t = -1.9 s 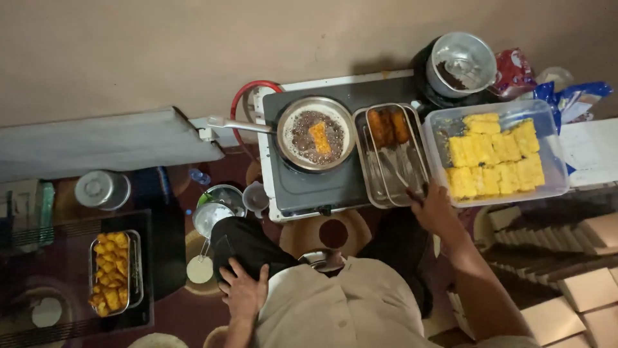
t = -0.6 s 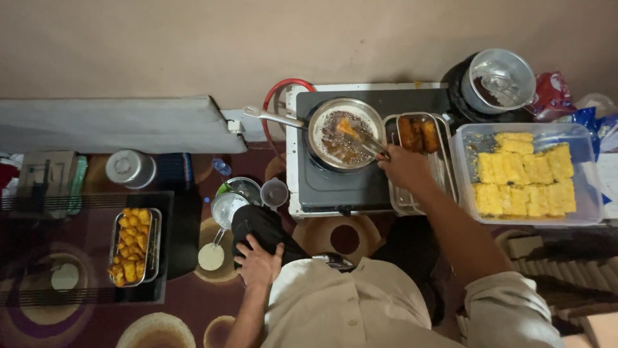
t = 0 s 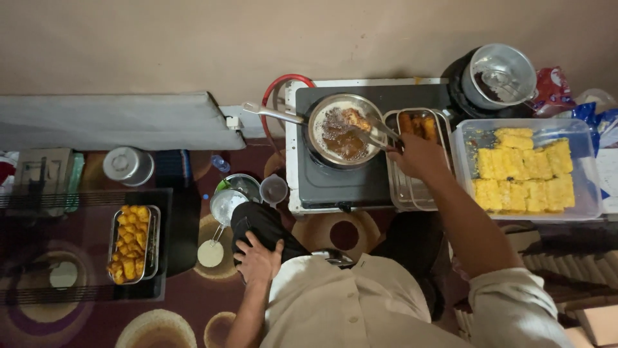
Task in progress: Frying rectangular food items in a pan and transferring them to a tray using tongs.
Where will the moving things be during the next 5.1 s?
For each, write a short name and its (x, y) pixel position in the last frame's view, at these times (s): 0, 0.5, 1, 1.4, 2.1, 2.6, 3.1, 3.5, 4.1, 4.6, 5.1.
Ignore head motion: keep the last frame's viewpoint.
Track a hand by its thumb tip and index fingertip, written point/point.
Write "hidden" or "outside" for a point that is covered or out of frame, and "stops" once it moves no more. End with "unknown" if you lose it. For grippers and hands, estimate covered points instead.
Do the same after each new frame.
metal tongs: (380, 135) (369, 131) (369, 136) (377, 131) (370, 131) (372, 132) (368, 134) (370, 136) (372, 137) (427, 135) (434, 139)
golden-brown breaded piece: (356, 120) (353, 122) (352, 129) (350, 129) (354, 120) (355, 115) (351, 114) (352, 115) (354, 116) (417, 112) (417, 124)
right hand: (388, 153)/(400, 148) (379, 147)/(390, 133) (377, 155)/(387, 140) (390, 148)/(398, 136) (378, 150)/(390, 142) (385, 147)/(392, 140) (381, 151)/(387, 145) (381, 155)/(388, 147) (383, 158)/(388, 147) (432, 155)/(440, 150) (437, 161)/(446, 156)

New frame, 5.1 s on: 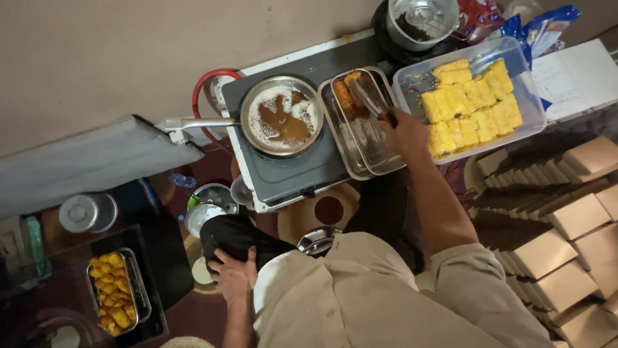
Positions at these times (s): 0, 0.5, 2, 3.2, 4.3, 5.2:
metal tongs: (372, 100) (482, 86) (450, 127) (421, 106) (348, 91) (420, 151)
yellow breaded piece: (432, 107) (432, 107) (432, 104) (394, 74) (296, 107) (296, 107)
left hand: (253, 246)/(215, 252) (249, 249)/(210, 254) (243, 247)/(206, 249) (249, 241)/(214, 245) (281, 258)/(240, 257) (277, 250)/(238, 249)
right hand: (380, 121)/(389, 113) (485, 110)/(495, 107) (454, 144)/(463, 139) (430, 131)/(438, 115) (354, 113)/(363, 94) (415, 176)/(401, 161)

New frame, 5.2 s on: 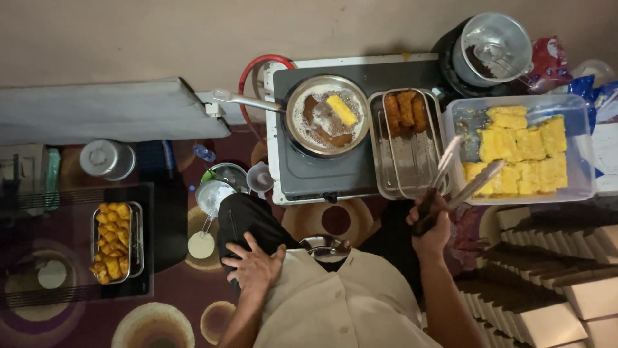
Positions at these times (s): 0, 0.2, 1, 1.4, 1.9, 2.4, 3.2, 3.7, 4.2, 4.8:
metal tongs: (454, 186) (458, 187) (452, 179) (455, 178) (453, 178) (455, 175) (382, 134) (358, 117) (405, 110) (424, 166)
right hand: (442, 209)/(431, 191) (448, 212)/(436, 194) (441, 205)/(427, 193) (448, 200)/(432, 189) (442, 203)/(424, 198) (451, 198)/(437, 184) (392, 162)/(401, 148) (369, 133)/(381, 129) (411, 139)/(426, 127) (427, 191)/(444, 186)

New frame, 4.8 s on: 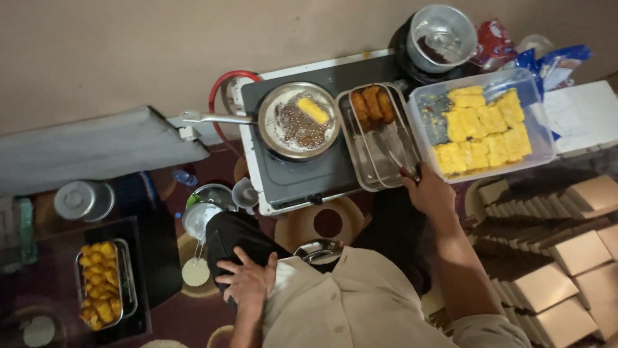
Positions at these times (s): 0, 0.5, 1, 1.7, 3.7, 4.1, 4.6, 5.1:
left hand: (274, 252)/(234, 250) (273, 253)/(233, 251) (272, 252)/(232, 251) (273, 253)/(232, 249) outside (296, 275)/(277, 269) (266, 302)/(265, 309) (249, 333)/(249, 329)
right hand: (404, 177)/(419, 170) (395, 177)/(414, 166) (398, 181)/(420, 161) (319, 241)/(315, 232) (321, 233)/(318, 225) (320, 233)/(317, 228) (318, 239)/(315, 233) (318, 238)/(314, 232)

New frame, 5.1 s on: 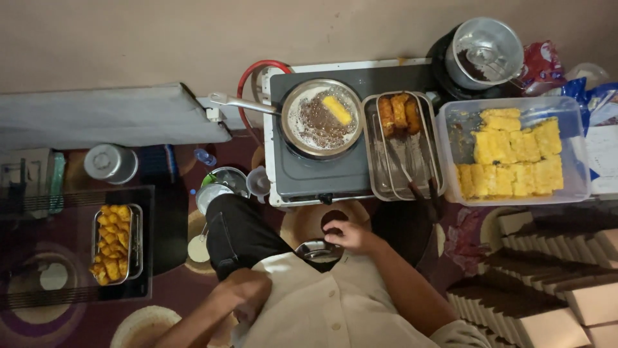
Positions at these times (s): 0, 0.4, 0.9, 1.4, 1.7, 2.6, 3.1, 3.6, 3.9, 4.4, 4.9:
left hand: (244, 317)/(244, 313) (247, 321)/(245, 311) (243, 320)/(249, 309) (245, 322)/(251, 312) (246, 323)/(249, 314) (252, 321)/(253, 311) (248, 320)/(248, 319) (263, 286)/(266, 283) (270, 291)/(274, 287) (267, 292)/(269, 289) (269, 297)/(270, 293)

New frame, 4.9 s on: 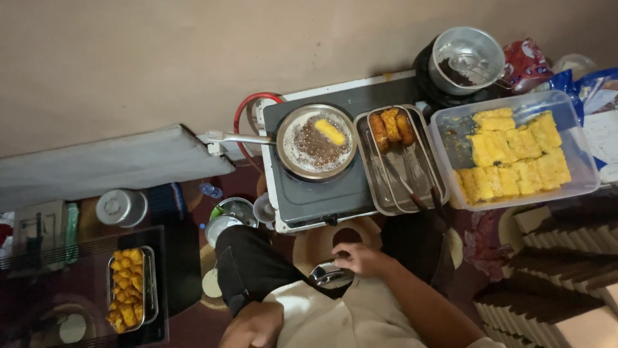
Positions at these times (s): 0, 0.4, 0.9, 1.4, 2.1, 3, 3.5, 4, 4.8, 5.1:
metal tongs: (415, 188) (415, 188) (415, 188) (415, 188) (415, 188) (409, 181) (380, 158) (339, 141) (333, 147) (340, 129)
yellow breaded piece: (329, 131) (329, 131) (329, 131) (329, 131) (329, 131) (329, 131) (329, 131) (322, 129) (306, 139) (313, 134)
left hand: (283, 328)/(284, 324) (282, 329)/(283, 325) (278, 333)/(278, 330) (278, 333)/(278, 331) outside/(259, 346) outside (260, 344)/(260, 334) (260, 343)/(255, 345) (275, 328)/(268, 330) (269, 335)/(263, 337)

